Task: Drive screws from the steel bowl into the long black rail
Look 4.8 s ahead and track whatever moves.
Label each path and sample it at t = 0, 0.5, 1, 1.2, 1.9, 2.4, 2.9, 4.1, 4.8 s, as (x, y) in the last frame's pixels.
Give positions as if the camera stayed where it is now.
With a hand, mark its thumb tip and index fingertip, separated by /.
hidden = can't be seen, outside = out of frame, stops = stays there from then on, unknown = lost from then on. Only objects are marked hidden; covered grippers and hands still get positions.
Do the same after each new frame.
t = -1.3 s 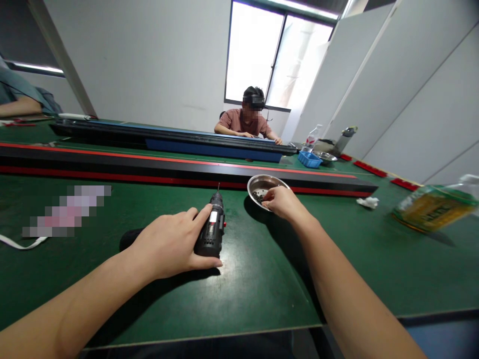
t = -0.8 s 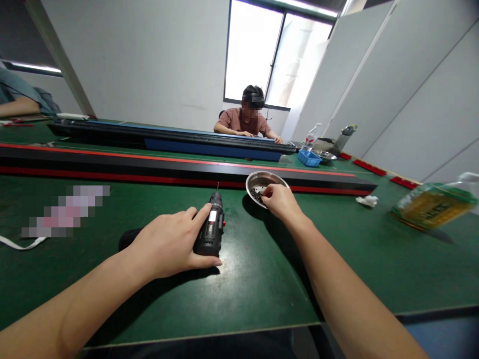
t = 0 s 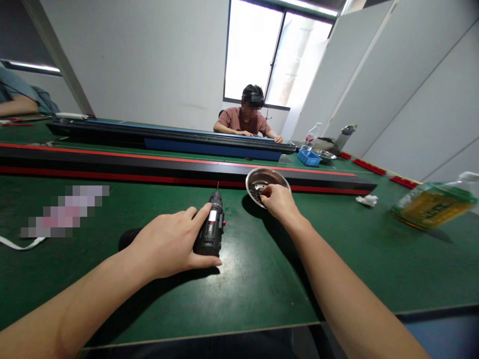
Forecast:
small black screw: hidden (264, 191) (267, 188) (266, 187) (265, 185) (252, 176) (221, 183) stops
left hand: (219, 256)/(212, 206) (219, 257)/(212, 205) (219, 256)/(212, 206) (219, 257)/(212, 206) (219, 257)/(212, 205) (219, 257)/(212, 205) (214, 267)/(210, 211) (209, 272)/(210, 214) (210, 273)/(210, 212)
right hand: (262, 197)/(261, 195) (264, 192)/(262, 193) (267, 190)/(267, 191) (268, 190)/(267, 191) (266, 187)/(265, 190) (253, 177)/(250, 181) (221, 182)/(218, 186) stops

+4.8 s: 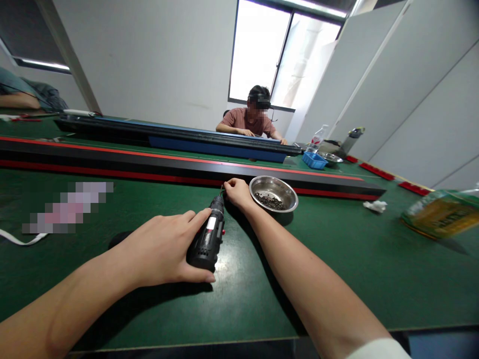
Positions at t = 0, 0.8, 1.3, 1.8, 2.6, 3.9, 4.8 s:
black cordless drill: (207, 239) (207, 240) (207, 239) (209, 236) (213, 229) stops
left hand: (212, 276)/(213, 213) (211, 277)/(214, 214) (212, 276)/(213, 215) (215, 270)/(212, 214) (221, 259)/(215, 206) stops
right hand: (224, 184)/(222, 187) (225, 186)/(220, 190) (226, 189)/(221, 185) (228, 188)/(222, 181) (229, 187)/(223, 181) (304, 167)/(300, 144) (264, 208)/(264, 206)

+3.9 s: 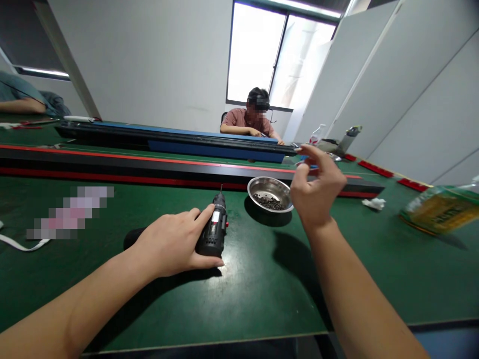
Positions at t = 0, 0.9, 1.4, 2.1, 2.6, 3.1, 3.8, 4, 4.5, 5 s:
black cordless drill: (212, 231) (212, 231) (212, 230) (213, 231) (213, 231) (212, 231) (209, 242) (209, 244) stops
small black screw: hidden hidden (265, 199) (265, 189) (268, 182) (269, 184) (222, 185) stops
left hand: (220, 259)/(214, 206) (221, 258)/(214, 207) (222, 259)/(215, 208) (222, 259)/(214, 208) (221, 260)/(214, 207) (220, 258)/(214, 207) (216, 277)/(214, 218) (214, 281)/(214, 221) stops
right hand: (301, 167)/(296, 145) (264, 209)/(263, 207) (268, 201)/(264, 202) (268, 190)/(268, 193) (269, 184)/(268, 191) (270, 187)/(268, 188) (222, 184)/(220, 192) (220, 183)/(218, 187) (223, 184)/(220, 190) (225, 184)/(219, 191)

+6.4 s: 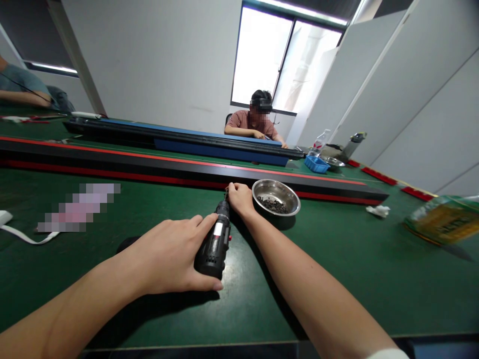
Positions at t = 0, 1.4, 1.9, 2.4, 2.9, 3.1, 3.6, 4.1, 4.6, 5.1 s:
black cordless drill: (213, 245) (213, 245) (213, 245) (214, 245) (213, 245) (213, 245) (213, 245) (217, 236) (218, 231) (218, 232)
left hand: (219, 284)/(221, 221) (219, 284)/(219, 222) (220, 285)/(220, 223) (219, 284)/(220, 223) (220, 284)/(219, 222) (220, 285)/(220, 222) (219, 284)/(219, 222) (227, 267)/(220, 212) (228, 261)/(220, 209) (228, 262)/(220, 209)
right hand: (231, 183)/(224, 193) (228, 182)/(223, 190) (228, 183)/(222, 190) (228, 182)/(223, 190) (228, 183)/(223, 190) (228, 183)/(222, 190) (228, 183)/(223, 190) (233, 191)/(227, 183) stops

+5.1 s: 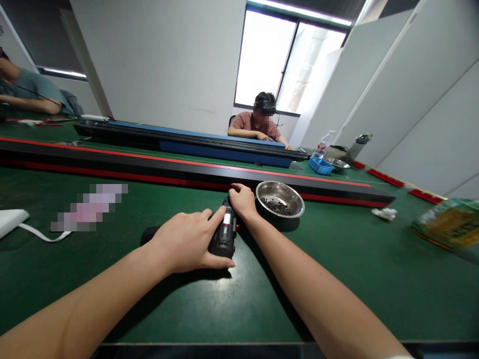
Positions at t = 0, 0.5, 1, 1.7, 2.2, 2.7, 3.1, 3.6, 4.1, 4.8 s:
black cordless drill: (223, 232) (220, 236) (221, 237) (220, 236) (219, 237) (218, 238) (217, 246) stops
small black screw: hidden hidden hidden hidden (274, 198) (266, 187) (226, 188) (230, 190) stops
left hand: (232, 262)/(225, 210) (229, 267)/(224, 213) (228, 268)/(223, 212) (227, 267)/(222, 213) (228, 268)/(222, 215) (226, 272)/(222, 215) (223, 284)/(223, 222) stops
right hand: (233, 190)/(230, 185) (255, 177)/(250, 180) (322, 171)/(313, 156) (274, 212)/(272, 212) (275, 200)/(273, 202) (266, 190)/(266, 192) (227, 188)/(224, 190) (230, 189)/(228, 191) (231, 189)/(228, 191) (236, 184)/(229, 190)

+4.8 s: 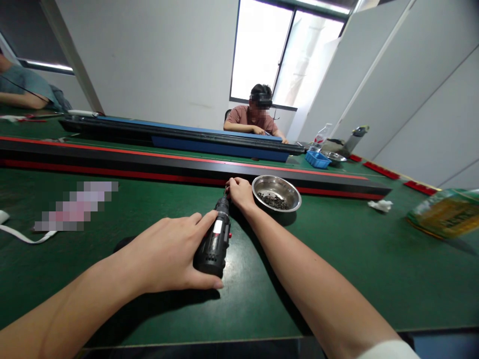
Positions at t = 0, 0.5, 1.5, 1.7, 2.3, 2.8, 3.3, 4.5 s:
black cordless drill: (213, 243) (212, 243) (215, 238) (216, 234) (216, 229) stops
left hand: (220, 282)/(220, 218) (219, 282)/(220, 218) (223, 274)/(219, 215) (224, 268)/(219, 210) (225, 259)/(219, 205) (225, 258)/(219, 205) (224, 257)/(220, 205) (222, 255)/(219, 205)
right hand: (231, 179)/(225, 186) (227, 179)/(222, 186) (232, 186)/(226, 180) (232, 185)/(226, 180) (231, 185)/(225, 180) (229, 186)/(224, 181) (228, 180)/(225, 184) (305, 157)/(301, 152)

